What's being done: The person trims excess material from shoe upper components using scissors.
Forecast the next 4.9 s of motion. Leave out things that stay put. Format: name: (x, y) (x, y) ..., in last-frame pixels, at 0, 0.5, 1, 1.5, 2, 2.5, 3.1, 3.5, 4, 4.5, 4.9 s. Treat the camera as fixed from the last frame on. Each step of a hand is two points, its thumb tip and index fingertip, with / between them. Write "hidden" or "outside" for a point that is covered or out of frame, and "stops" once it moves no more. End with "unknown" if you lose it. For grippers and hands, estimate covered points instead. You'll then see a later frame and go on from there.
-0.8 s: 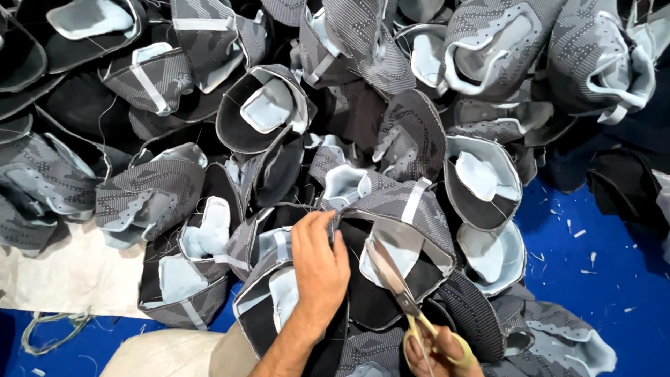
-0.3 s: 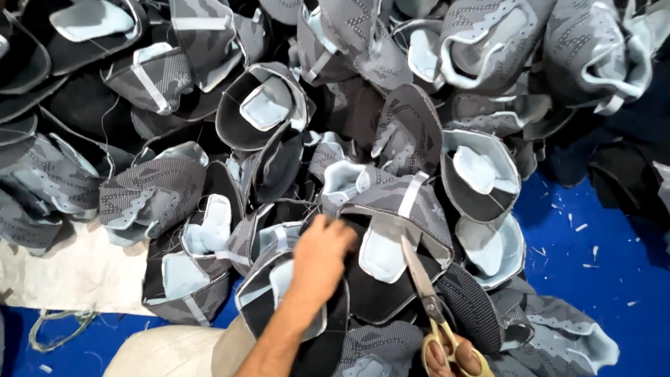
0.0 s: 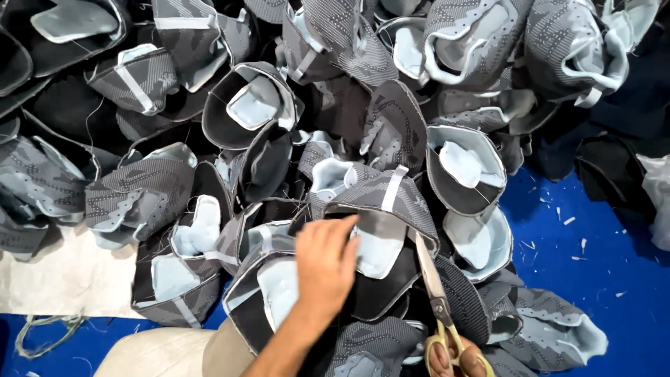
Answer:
scissors with brass handles: (441, 309) (432, 309) (451, 302) (429, 310) (428, 299) (440, 300) (428, 279) (421, 289) (459, 292) (434, 296) (430, 294)
gray knit shoe upper: (375, 241) (384, 248) (379, 227) (368, 209) (362, 207) (386, 210) (382, 226) (383, 249) (348, 208) (356, 216) (361, 220)
left hand: (351, 237)/(347, 217) (371, 246)/(354, 213) (358, 268)/(381, 247) (350, 259)/(342, 214) (321, 229)/(297, 193) (343, 226)/(334, 197) (326, 221)/(303, 184) (359, 250)/(356, 234) (324, 230)/(314, 205) (333, 252)/(322, 220) (335, 253)/(319, 221)
right hand: (478, 355)/(445, 364) (452, 341)/(432, 330) (479, 349)/(447, 354) (461, 356)/(427, 337) (439, 344)/(424, 344) (454, 345)/(433, 334) (449, 320)/(425, 329) (427, 335)/(413, 328) (428, 323)/(432, 314) (420, 335)/(442, 313) (413, 328)/(438, 317)

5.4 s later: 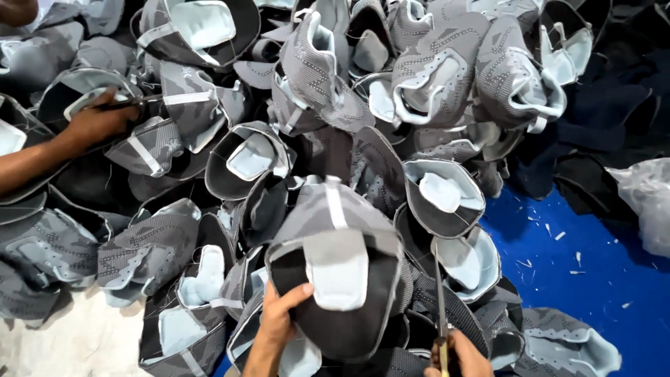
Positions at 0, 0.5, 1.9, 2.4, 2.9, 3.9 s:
scissors with brass handles: (442, 327) (457, 309) (412, 323) (381, 313) (342, 300) (400, 300)
gray knit shoe upper: (335, 270) (364, 280) (340, 304) (340, 304) (340, 304) hidden
gray knit shoe upper: (262, 340) (262, 340) (285, 328) (326, 198) (333, 235) (350, 250)
left hand: (307, 289)/(308, 255) (344, 276)/(343, 254) (268, 361)/(235, 345) (263, 231)/(256, 212) (263, 265)/(263, 241) (319, 241)/(311, 220)
right hand: (423, 362)/(438, 342) (454, 353)/(441, 326) (413, 360)/(421, 355) unknown

